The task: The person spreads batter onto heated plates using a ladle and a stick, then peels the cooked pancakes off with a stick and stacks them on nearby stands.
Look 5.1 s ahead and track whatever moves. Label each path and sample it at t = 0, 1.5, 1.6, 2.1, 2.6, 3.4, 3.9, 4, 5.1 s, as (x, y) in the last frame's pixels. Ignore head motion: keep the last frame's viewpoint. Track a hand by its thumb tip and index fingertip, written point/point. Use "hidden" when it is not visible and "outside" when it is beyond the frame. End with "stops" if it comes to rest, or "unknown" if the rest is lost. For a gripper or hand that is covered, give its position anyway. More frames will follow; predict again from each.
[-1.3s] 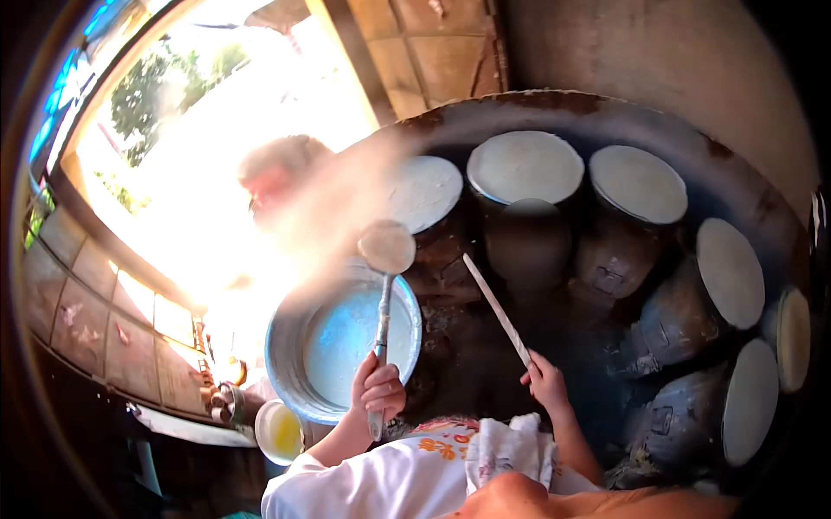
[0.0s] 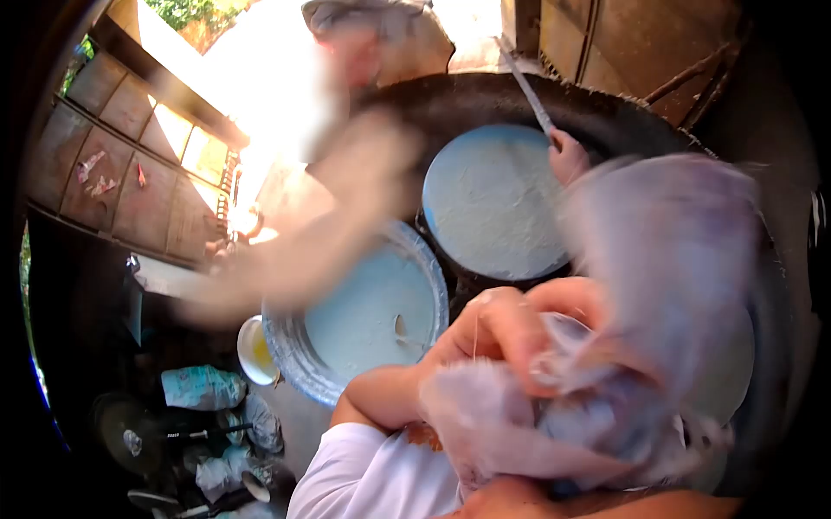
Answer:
long flat spreading stick: (532, 101) (717, 231) (720, 203) (766, 227) (768, 355) (763, 363) (768, 408) (770, 415) hidden
thin round pancake: (666, 266) (666, 266) (666, 266) (675, 269) (693, 352) (703, 365) (713, 395) (722, 400) outside
left hand: (482, 440)/(510, 418) (694, 349)/(698, 360) (663, 280)/(657, 271) (660, 194)/(656, 200) (730, 284)/(727, 278) (743, 301)/(750, 290) (738, 315)/(742, 310) (761, 346)/(765, 343) unknown
right hand: (553, 145)/(553, 132) (719, 247)/(723, 248) (729, 252)/(732, 252) (758, 312)/(762, 316) (743, 388)/(744, 393) (751, 401)/(756, 401) (743, 451)/(751, 449) (741, 457)/(748, 456) unknown

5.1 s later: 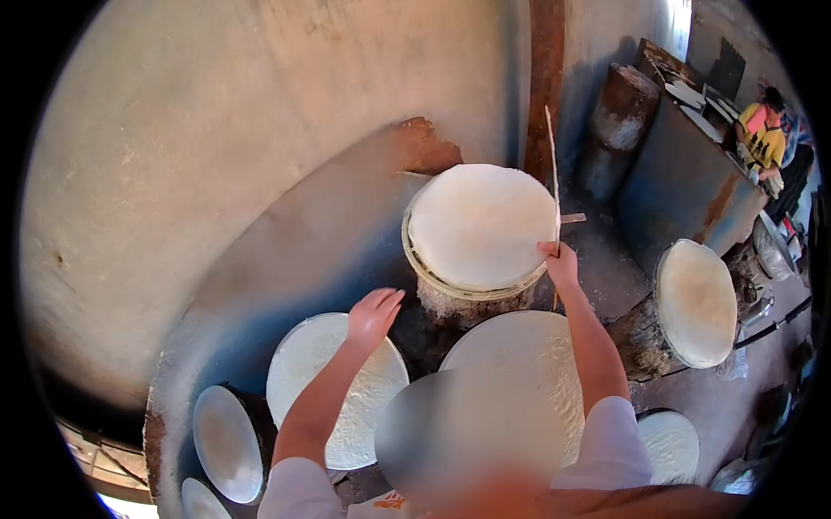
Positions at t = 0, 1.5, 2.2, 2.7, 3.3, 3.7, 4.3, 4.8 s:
metal ladle: hidden outside outside hidden hidden hidden outside (195, 518)
long flat spreading stick: (556, 201) outside outside hidden hidden hidden outside (212, 516)
left hand: (400, 308)/(402, 298) outside outside unknown
right hand: (545, 248)/(543, 246) outside outside unknown

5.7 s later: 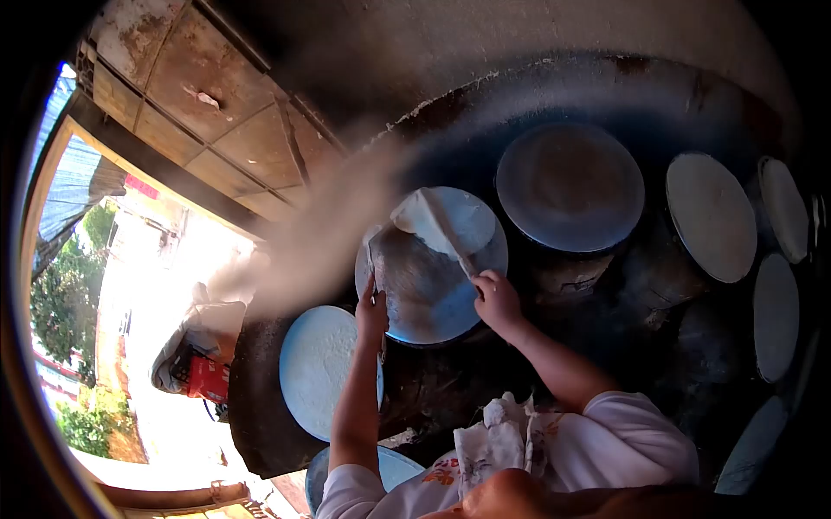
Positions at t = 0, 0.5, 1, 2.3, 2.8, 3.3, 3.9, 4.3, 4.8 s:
metal ladle: (373, 272) (379, 306) (390, 321) (415, 358) (387, 359) (360, 459) (388, 431) (451, 329) (456, 319)
long flat spreading stick: (451, 237) (418, 239) (418, 249) (441, 242) (488, 278) (453, 358) (484, 294) (499, 276) (517, 253)
left hand: (384, 294)/(373, 276) (393, 318)/(379, 305) (397, 338)/(391, 325) (431, 366)/(408, 359) (397, 379)/(382, 356) (350, 456)/(359, 469) (397, 438)/(377, 414) (463, 347)/(445, 325) (453, 315)/(457, 331)
right hand: (483, 291)/(476, 278) (464, 271)/(453, 266) (468, 255)/(457, 256) (496, 224)/(480, 227) (543, 284)/(531, 282) (456, 379)/(459, 365) (511, 331)/(506, 318) (545, 303)/(536, 292) (560, 267)/(552, 259)

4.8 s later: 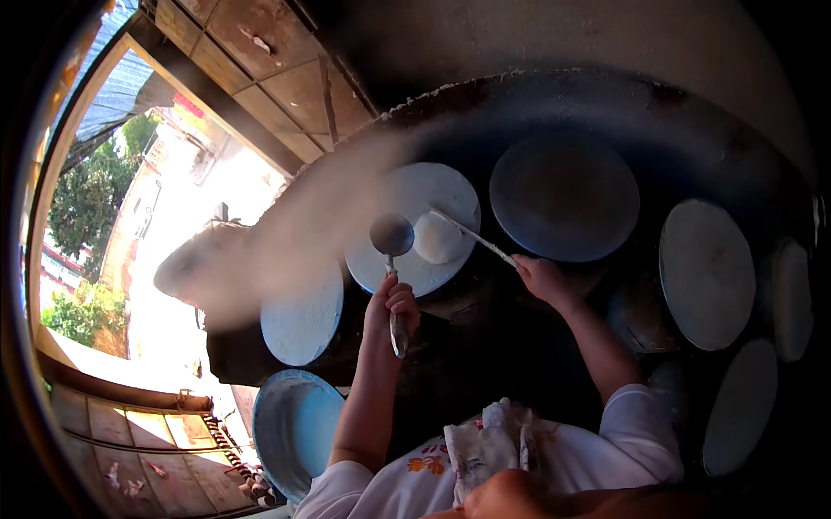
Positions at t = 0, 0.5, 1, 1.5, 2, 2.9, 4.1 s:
metal ladle: (392, 275) (415, 297) (376, 273) (621, 201) (598, 158) (502, 140) (527, 193)
long flat spreading stick: (480, 240) (446, 293) (458, 267) (643, 248) (638, 184) (596, 178) (585, 144)
left hand: (392, 271)/(388, 285) (418, 292)/(416, 308) (371, 255)/(363, 280) (615, 196)/(606, 209) (597, 159)/(600, 160) (510, 174)/(501, 146) (546, 232)/(529, 204)
right hand: (518, 265)/(514, 255) (472, 326)/(468, 315) (489, 328)/(485, 311) (631, 291)/(638, 277) (631, 247)/(636, 235) (611, 226)/(609, 213) (618, 177)/(610, 172)

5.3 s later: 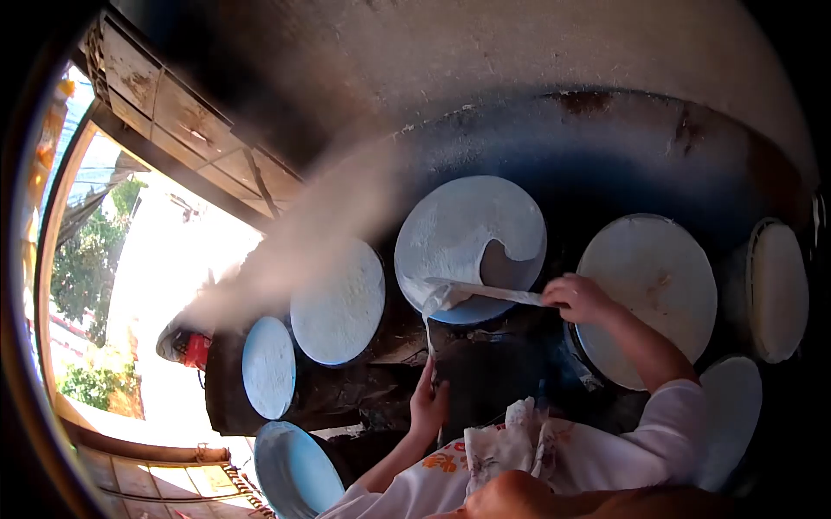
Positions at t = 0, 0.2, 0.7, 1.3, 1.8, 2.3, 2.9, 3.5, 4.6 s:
metal ladle: (430, 348) (366, 319) (331, 355) (383, 330) (444, 290) (465, 258) (405, 324) (290, 463) (312, 446)
long flat spreading stick: (493, 292) (411, 308) (467, 330) (507, 305) (555, 288) (517, 279) (493, 295) (321, 423) (279, 407)
left hand: (437, 378)/(421, 350) (383, 360)/(363, 330) (335, 389)/(321, 357) (390, 373)/(377, 338) (459, 326)/(447, 291) (465, 258)/(465, 253) (394, 344)/(388, 368) (286, 458)/(288, 464) (253, 402)/(250, 398)
right hand: (551, 301)/(537, 296) (436, 337)/(436, 324) (456, 359)/(465, 349) (508, 340)/(507, 326) (555, 320)/(556, 305) (550, 325)/(550, 317) (514, 341)/(518, 323) (367, 457)/(362, 441) (296, 415)/(298, 407)

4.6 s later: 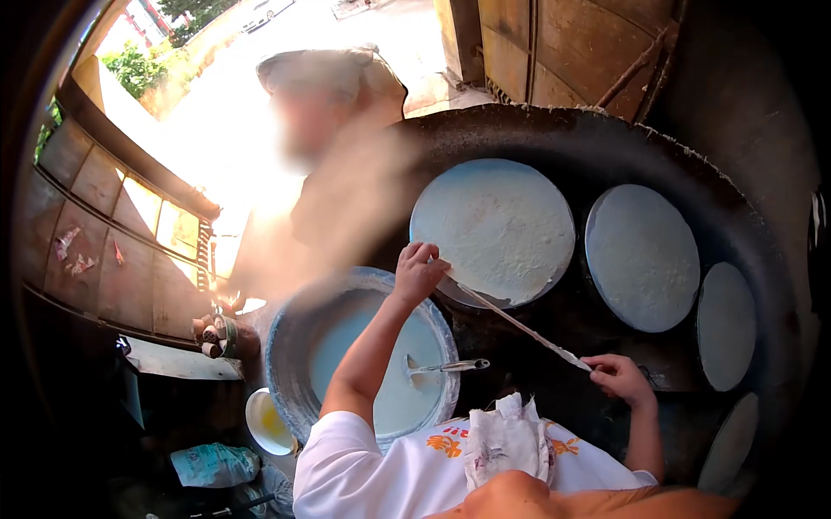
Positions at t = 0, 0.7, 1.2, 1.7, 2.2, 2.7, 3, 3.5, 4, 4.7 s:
long flat spreading stick: (526, 330) (606, 254) (628, 238) (634, 264) (585, 129) (490, 132) (578, 88) hidden (764, 441) hidden
thin round pancake: (493, 232) (485, 234) (499, 228) (522, 204) (487, 209) (484, 228) (549, 247) (733, 423) (719, 431) (729, 432)
left hand: (440, 270)/(447, 266) (429, 201)/(407, 191) (473, 286)/(445, 262) (499, 226)/(503, 219) (481, 265)/(487, 256) (463, 279)/(459, 264) (459, 182)/(444, 164) (757, 372)/(756, 367) (755, 386)/(759, 376) (765, 393)/(767, 388)
right hand: (591, 376)/(585, 361) (655, 328)/(644, 315) (664, 298)/(657, 287) (652, 327)/(652, 316) (587, 164)/(579, 183) (527, 152)/(532, 149) (630, 229)/(639, 226) unknown

